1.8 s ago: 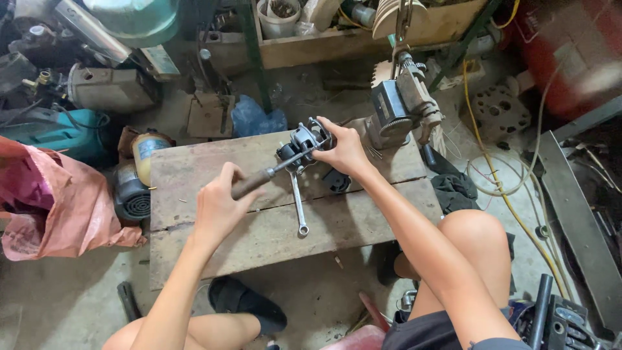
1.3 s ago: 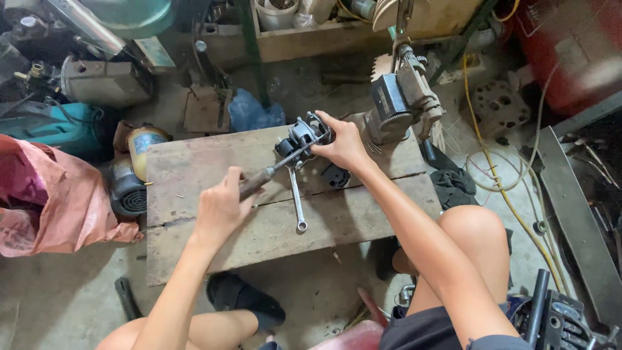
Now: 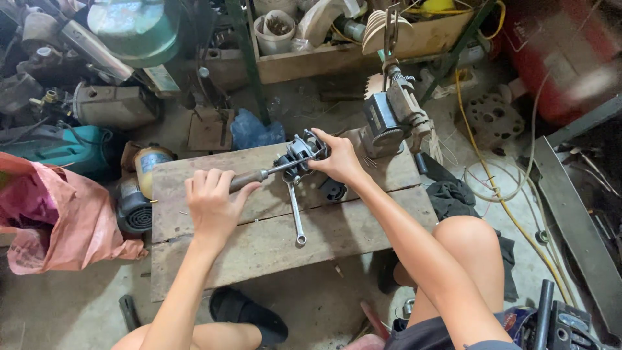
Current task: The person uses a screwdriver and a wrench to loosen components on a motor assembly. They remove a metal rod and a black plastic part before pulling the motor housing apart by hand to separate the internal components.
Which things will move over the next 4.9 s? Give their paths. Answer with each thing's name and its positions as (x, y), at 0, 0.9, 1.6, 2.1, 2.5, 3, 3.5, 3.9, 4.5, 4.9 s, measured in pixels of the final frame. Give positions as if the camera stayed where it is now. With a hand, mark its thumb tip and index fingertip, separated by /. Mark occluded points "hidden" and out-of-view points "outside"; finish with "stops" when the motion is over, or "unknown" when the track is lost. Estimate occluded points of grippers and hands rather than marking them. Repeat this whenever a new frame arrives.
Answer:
wooden-handled screwdriver: (263, 174) (263, 181) (264, 182) (264, 181) (265, 181) (264, 179) (261, 177) (250, 175) (277, 186) (293, 188)
left hand: (257, 186)/(235, 181) (262, 194)/(237, 190) (268, 198)/(240, 194) (264, 193)/(239, 188) (269, 200)/(241, 190) (266, 199)/(242, 188) (259, 191)/(245, 182) (251, 184)/(244, 193) (280, 184)/(268, 192) (304, 165)/(298, 155)

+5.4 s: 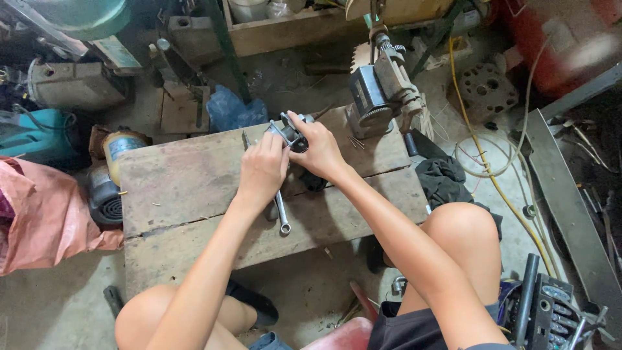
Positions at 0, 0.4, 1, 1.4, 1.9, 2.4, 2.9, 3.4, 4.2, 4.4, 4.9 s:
silver combination wrench: (280, 203) (280, 203) (280, 203) (280, 203) (280, 203) (280, 203) (280, 203) (280, 203) (280, 203) (280, 203) (273, 171)
grey metal motor assembly with shaft and black plastic bracket: (289, 134) (287, 136) (293, 140) (293, 140) (293, 140) (302, 139) (291, 140) (291, 144) (223, 148) (207, 147) (227, 154)
long thin metal screw: hidden hidden (312, 144) (348, 140) hidden hidden hidden hidden hidden hidden hidden
left hand: (288, 151)/(281, 146) (274, 165)/(270, 156) (310, 145)/(305, 146) (351, 143)/(346, 142) (353, 143)/(346, 144) (299, 125)/(284, 120) (290, 146)/(266, 148) (282, 156)/(263, 149) (253, 174)/(214, 123) (241, 166)/(192, 126) (260, 171)/(207, 129)
right hand: (288, 153)/(289, 111) (290, 154)/(293, 109) (317, 143)/(318, 140) (348, 137)/(344, 140) (347, 144)/(358, 146) (328, 142)/(335, 149) (311, 125)/(310, 136) (307, 124)/(310, 125) (266, 118)/(255, 121) (291, 137)/(294, 150) (287, 192)/(288, 187)

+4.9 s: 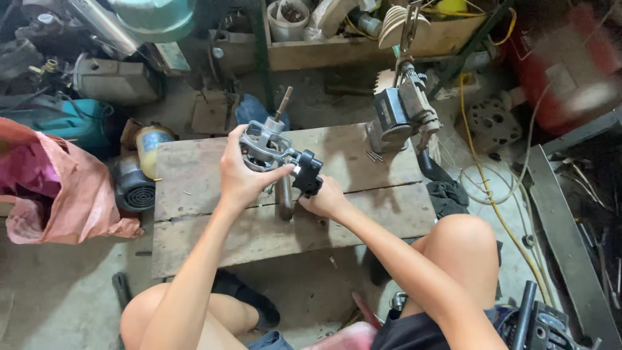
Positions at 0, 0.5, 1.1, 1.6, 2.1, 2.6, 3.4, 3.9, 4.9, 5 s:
silver combination wrench: (296, 171) (327, 144) (314, 146) (312, 148) (314, 145) (315, 149) (310, 141) (319, 144) stops
grey metal motor assembly with shaft and black plastic bracket: (265, 148) (261, 148) (272, 147) (271, 172) (244, 147) (270, 141) (259, 155) (265, 136) (265, 155) (270, 162)
left hand: (290, 167)/(248, 125) (282, 171)/(244, 125) (280, 175)/(257, 122) (256, 188)/(277, 160) (266, 177)/(227, 125) (266, 167)/(265, 115) (261, 183)/(260, 136) (271, 163)/(255, 109) (265, 188)/(264, 135) (252, 184)/(273, 142)
right hand: (303, 195)/(304, 190) (332, 155)/(332, 150) (320, 158)/(315, 142) (321, 157)/(313, 135) (325, 160)/(315, 140) (321, 160)/(315, 144) (322, 154)/(314, 131) (323, 155)/(317, 139) stops

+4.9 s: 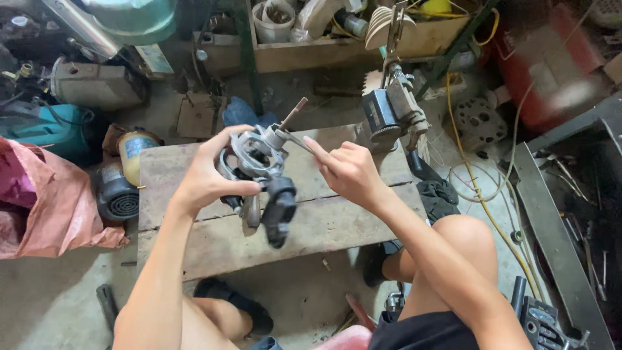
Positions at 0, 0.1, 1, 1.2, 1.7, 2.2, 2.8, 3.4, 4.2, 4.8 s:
silver combination wrench: (303, 145) (306, 147) (310, 151) (313, 153) (319, 151) (314, 140) (312, 165) hidden hidden hidden
grey metal motor assembly with shaft and black plastic bracket: (256, 157) (260, 165) (270, 153) (267, 153) (277, 150) (269, 154) (264, 158) (296, 153) (302, 150) (302, 149)
left hand: (256, 192)/(254, 136) (242, 187)/(263, 144) (277, 186)/(257, 129) (270, 182)/(253, 125) (282, 180)/(267, 123) (263, 168)/(266, 134) (282, 187)/(253, 140) (308, 189)/(288, 129) (287, 142)/(281, 125) (298, 151)/(282, 137)
right hand: (320, 156)/(307, 135) (317, 158)/(308, 138) (319, 163)/(315, 156) (320, 164)/(318, 158) (326, 164)/(324, 156) (321, 155)/(312, 133) (317, 173)/(317, 167) (296, 157)/(300, 151) (329, 129)/(318, 129) (329, 138)/(315, 129)

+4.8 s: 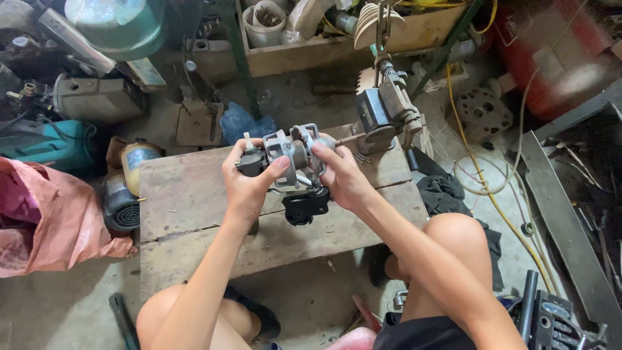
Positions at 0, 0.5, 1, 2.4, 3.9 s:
grey metal motor assembly with shaft and black plastic bracket: (292, 157) (291, 157) (298, 155) (300, 157) (284, 147)
left hand: (285, 160)/(270, 147) (288, 161)/(269, 145) (298, 164)/(277, 142) (303, 167)/(281, 144) (253, 139)/(269, 139)
right hand: (318, 145)/(305, 135) (315, 149)/(305, 131) (327, 129)/(310, 136) (326, 136)/(317, 142) (318, 142)/(312, 115)

